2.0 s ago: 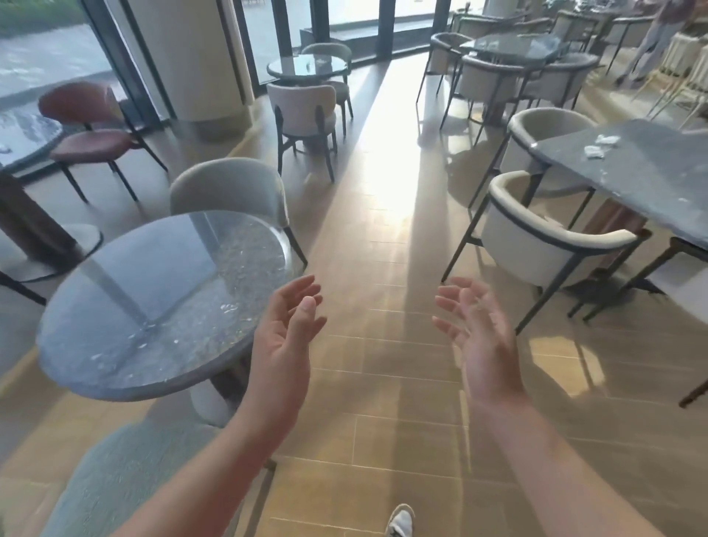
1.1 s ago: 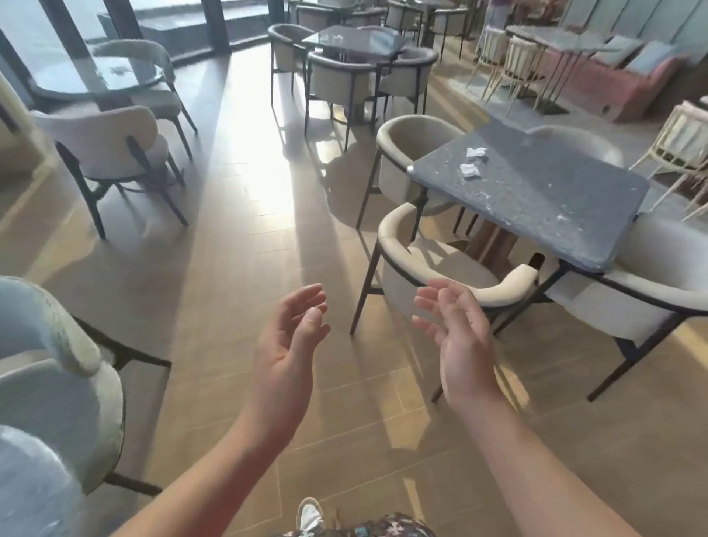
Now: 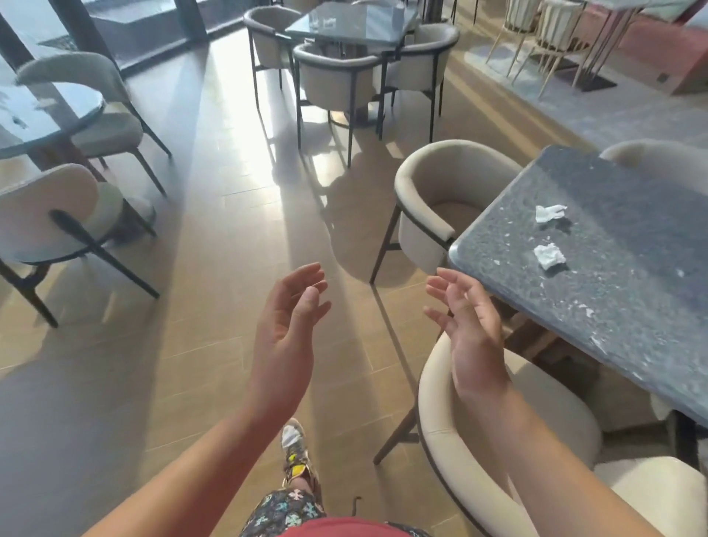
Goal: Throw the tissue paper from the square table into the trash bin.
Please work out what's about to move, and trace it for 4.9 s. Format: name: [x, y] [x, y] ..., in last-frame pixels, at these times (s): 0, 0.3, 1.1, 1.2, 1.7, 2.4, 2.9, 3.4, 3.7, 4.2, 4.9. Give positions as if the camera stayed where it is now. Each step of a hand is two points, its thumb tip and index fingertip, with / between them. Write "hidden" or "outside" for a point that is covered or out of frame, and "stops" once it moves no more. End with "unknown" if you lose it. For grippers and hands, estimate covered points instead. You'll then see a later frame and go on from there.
crumpled white tissue: [550, 256] [550, 256] [550, 256] [550, 256] [550, 256] [547, 257] [572, 206] [589, 182] [587, 189] [584, 219] [566, 259]
crumpled white tissue: [550, 214] [550, 214] [550, 214] [550, 214] [550, 214] [550, 214] [550, 214] [550, 214] [550, 217] [539, 226] [585, 208]
left hand: [313, 290]/[322, 267] [317, 179]/[329, 174] [469, 124]/[477, 128] [485, 130]/[495, 128] [539, 131]/[545, 137] [541, 134]/[547, 142] [542, 136]/[550, 142] [559, 167]/[567, 163] [543, 212]/[568, 204] [540, 215]/[547, 222] [612, 194]/[599, 198]
right hand: [451, 284]/[437, 272] [415, 197]/[412, 195] [523, 170]/[523, 174] [537, 169]/[537, 176] [577, 185]/[582, 189] [537, 260]/[550, 256] [573, 198]/[578, 195] [589, 172]/[597, 168] [588, 181]/[595, 173] [586, 209]/[594, 207] [583, 251]/[586, 244]

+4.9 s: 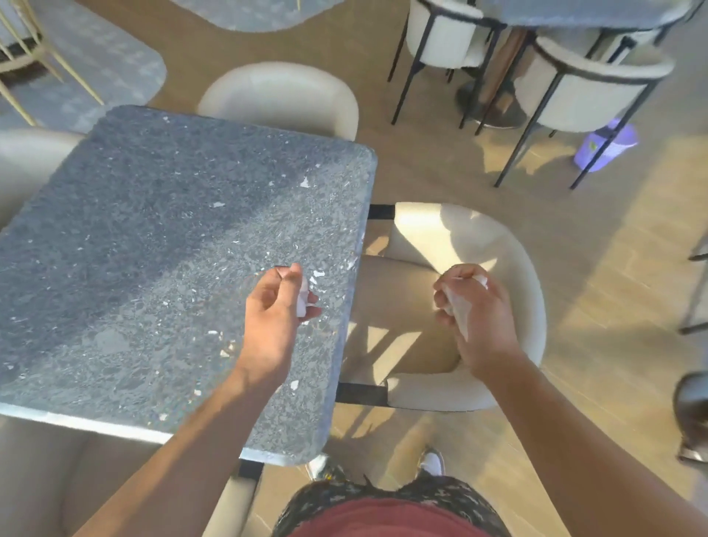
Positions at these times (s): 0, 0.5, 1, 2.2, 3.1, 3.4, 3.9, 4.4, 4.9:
crumpled white tissue: [461, 303] outside outside outside outside outside outside outside [695, 80]
crumpled white tissue: [302, 297] [605, 341] outside outside outside outside outside outside [669, 82]
left hand: [292, 267]/[300, 282] [621, 309]/[647, 320] outside outside outside outside outside outside [672, 76]/[677, 75]
right hand: [447, 288]/[448, 286] outside outside outside outside outside outside outside [690, 77]/[687, 78]

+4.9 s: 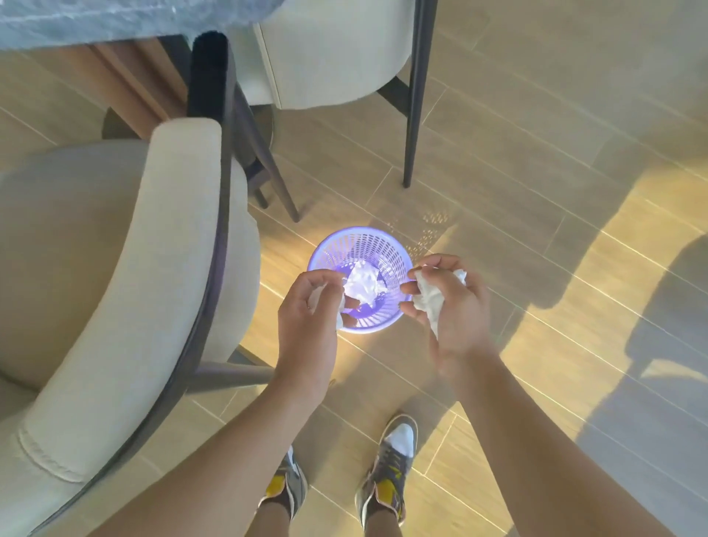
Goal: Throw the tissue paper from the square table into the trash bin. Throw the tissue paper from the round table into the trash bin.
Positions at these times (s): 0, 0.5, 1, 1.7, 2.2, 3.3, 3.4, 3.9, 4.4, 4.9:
crumpled white tissue: [433, 297] [435, 302] [444, 314] [378, 280] hidden hidden hidden hidden hidden hidden
crumpled white tissue: [332, 303] [343, 288] hidden hidden hidden hidden hidden hidden hidden hidden
left hand: [337, 284]/[348, 283] [337, 262]/[333, 273] [327, 269]/[332, 262] [307, 279]/[316, 262] [338, 270]/[343, 255] unknown
right hand: [421, 275]/[416, 267] [426, 282]/[421, 274] [433, 292]/[432, 284] [373, 266]/[385, 265] [425, 267]/[412, 254] unknown

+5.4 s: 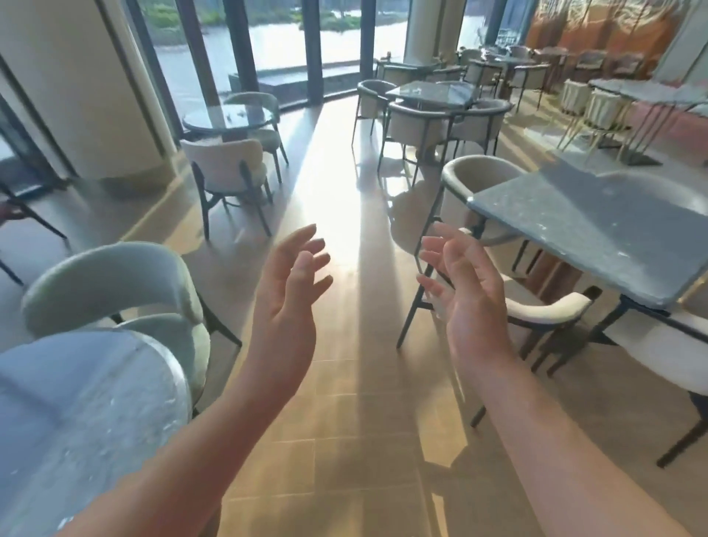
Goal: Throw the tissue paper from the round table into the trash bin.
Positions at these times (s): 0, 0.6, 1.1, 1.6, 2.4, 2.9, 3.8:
left hand: [303, 254]/[319, 229] [344, 106]/[345, 101] [316, 78]/[318, 75] [309, 68]/[312, 65] [316, 49]/[318, 47] [296, 41]/[297, 38] [269, 44]/[267, 44]
right hand: [447, 241]/[432, 229] [415, 109]/[404, 105] [369, 83]/[364, 80] [353, 68]/[349, 66] [347, 47]/[345, 48] [323, 41]/[322, 41] [289, 40]/[286, 41]

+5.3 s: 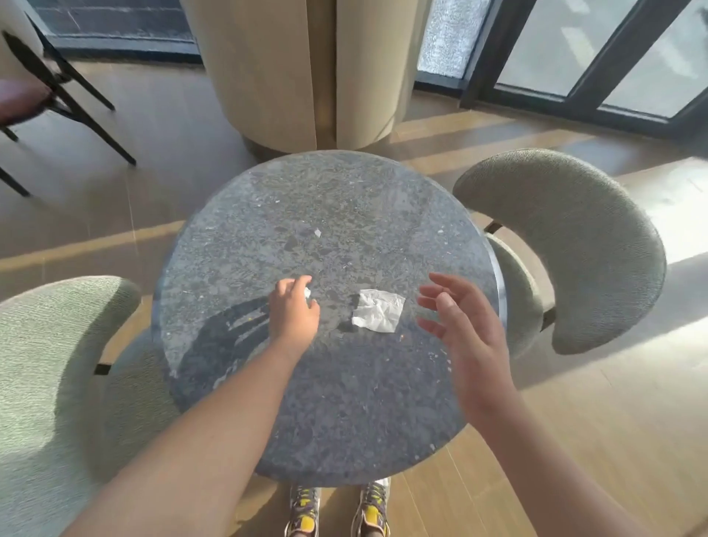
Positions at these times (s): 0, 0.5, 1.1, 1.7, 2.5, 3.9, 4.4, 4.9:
small white tissue wad: [306, 293] [301, 295] [244, 318] [203, 330] outside hidden hidden hidden
wrinkled white square tissue: [378, 310] [378, 310] [378, 310] [362, 313] [107, 209] hidden hidden hidden
left hand: [309, 302]/[308, 281] [299, 298]/[309, 285] [240, 309]/[253, 294] [201, 321]/[215, 307] outside unknown
right hand: [441, 298]/[429, 277] [443, 304]/[434, 285] [387, 289]/[398, 267] [374, 320]/[370, 307] [73, 126]/[61, 161] unknown

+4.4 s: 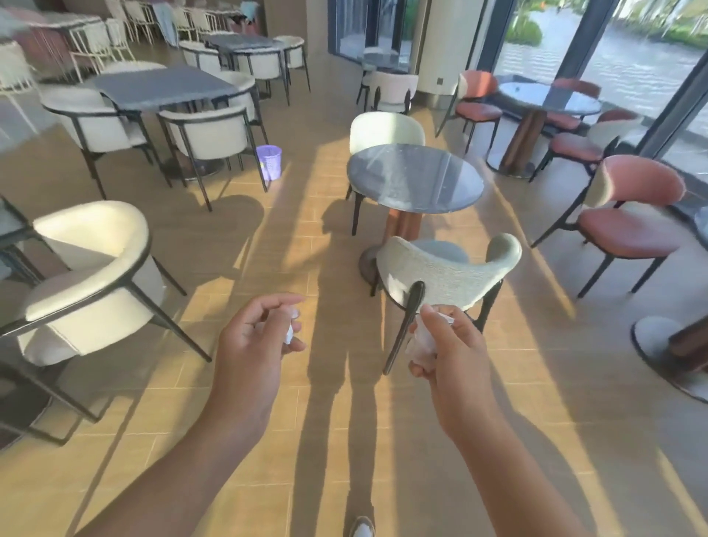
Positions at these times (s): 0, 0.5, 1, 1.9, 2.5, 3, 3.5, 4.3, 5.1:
small white tissue wad: [291, 327] [288, 187] [255, 120] [256, 72] [248, 55] [260, 48] [266, 49] [267, 65] [268, 131]
wrinkled white square tissue: [426, 338] [373, 201] [316, 132] [293, 81] [275, 63] [286, 54] [288, 52] [282, 63] [280, 118]
left hand: [294, 309]/[305, 305] [287, 179]/[294, 173] [255, 115]/[260, 111] [254, 71]/[258, 64] [247, 53]/[249, 50] [260, 46]/[262, 45] [265, 48]/[267, 45] [265, 65]/[267, 62] [265, 130]/[266, 129]
right hand: [419, 308]/[422, 322] [366, 183]/[368, 187] [309, 123]/[308, 119] [288, 76]/[286, 73] [270, 58]/[271, 58] [282, 49]/[283, 51] [285, 47]/[285, 48] [279, 60]/[279, 59] [278, 115]/[277, 116]

